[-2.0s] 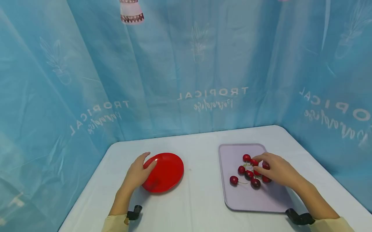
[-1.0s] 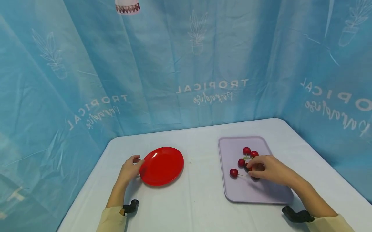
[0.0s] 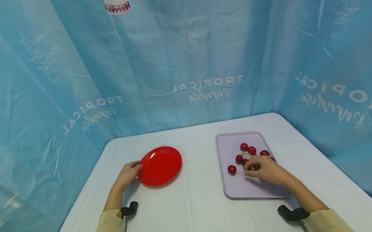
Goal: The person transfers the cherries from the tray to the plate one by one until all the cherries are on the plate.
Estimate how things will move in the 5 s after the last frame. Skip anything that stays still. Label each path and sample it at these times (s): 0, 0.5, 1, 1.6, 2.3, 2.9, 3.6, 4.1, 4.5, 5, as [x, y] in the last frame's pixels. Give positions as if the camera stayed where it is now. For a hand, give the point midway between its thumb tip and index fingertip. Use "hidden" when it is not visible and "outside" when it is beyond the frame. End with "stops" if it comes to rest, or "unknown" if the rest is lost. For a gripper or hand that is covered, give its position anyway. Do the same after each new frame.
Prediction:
single red cherry with stem: [232, 169] [232, 170] [234, 169] [230, 166] [219, 163] [207, 163] [196, 164] [186, 162] [178, 163] [170, 168]
right hand: [246, 173] [246, 172] [245, 167] [242, 164] [230, 161] [218, 160] [207, 161] [196, 159] [187, 160] [179, 164]

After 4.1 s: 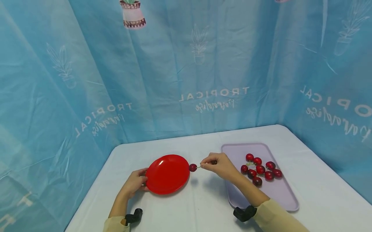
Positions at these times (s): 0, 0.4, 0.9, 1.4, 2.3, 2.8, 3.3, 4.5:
single red cherry with stem: [193, 168] [185, 169] [177, 174] [176, 176] stops
right hand: [203, 166] [193, 166] [185, 170] [183, 173] [186, 175] [191, 173] [199, 169] [219, 164]

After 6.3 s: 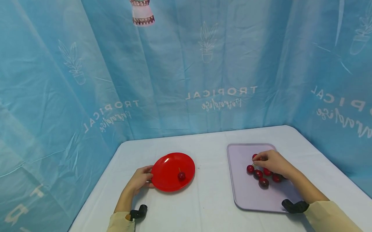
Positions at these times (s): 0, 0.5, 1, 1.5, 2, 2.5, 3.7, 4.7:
pair of red cherries: [267, 171] [267, 171] [268, 171] [269, 172] [266, 170] [262, 166] [239, 165] [225, 163]
right hand: [255, 162] [256, 165] [256, 166] [257, 167] [258, 162] [255, 157] [235, 156] [221, 155]

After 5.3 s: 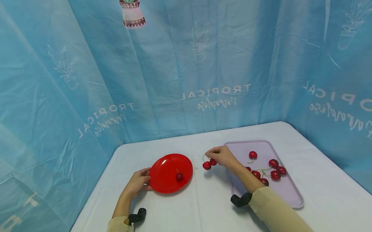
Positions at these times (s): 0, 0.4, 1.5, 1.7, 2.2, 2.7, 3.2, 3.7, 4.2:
pair of red cherries: [210, 164] [204, 165] [192, 165] [190, 165] [184, 166] [179, 170] stops
right hand: [207, 154] [201, 155] [189, 156] [187, 156] [181, 157] [177, 161] [181, 163] [187, 161] [194, 159]

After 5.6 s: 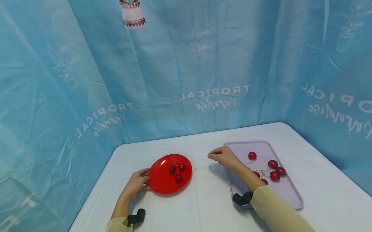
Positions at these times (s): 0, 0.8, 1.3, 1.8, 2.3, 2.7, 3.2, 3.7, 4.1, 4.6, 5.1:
right hand: [210, 156] [219, 155] [227, 153] [236, 152] [243, 156] [251, 156] [257, 162] [259, 167] [259, 170] [259, 170] [258, 167]

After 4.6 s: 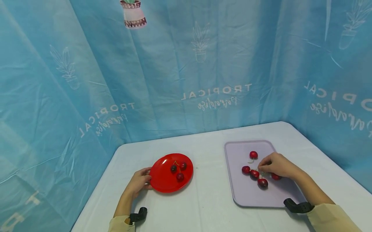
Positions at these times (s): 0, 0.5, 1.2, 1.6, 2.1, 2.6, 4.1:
bunch of three red cherries: [254, 175] [251, 173] [246, 166] [243, 165] [239, 163] [233, 162] [208, 163]
right hand: [260, 170] [259, 166] [255, 160] [250, 159] [244, 157] [236, 155] [212, 157]

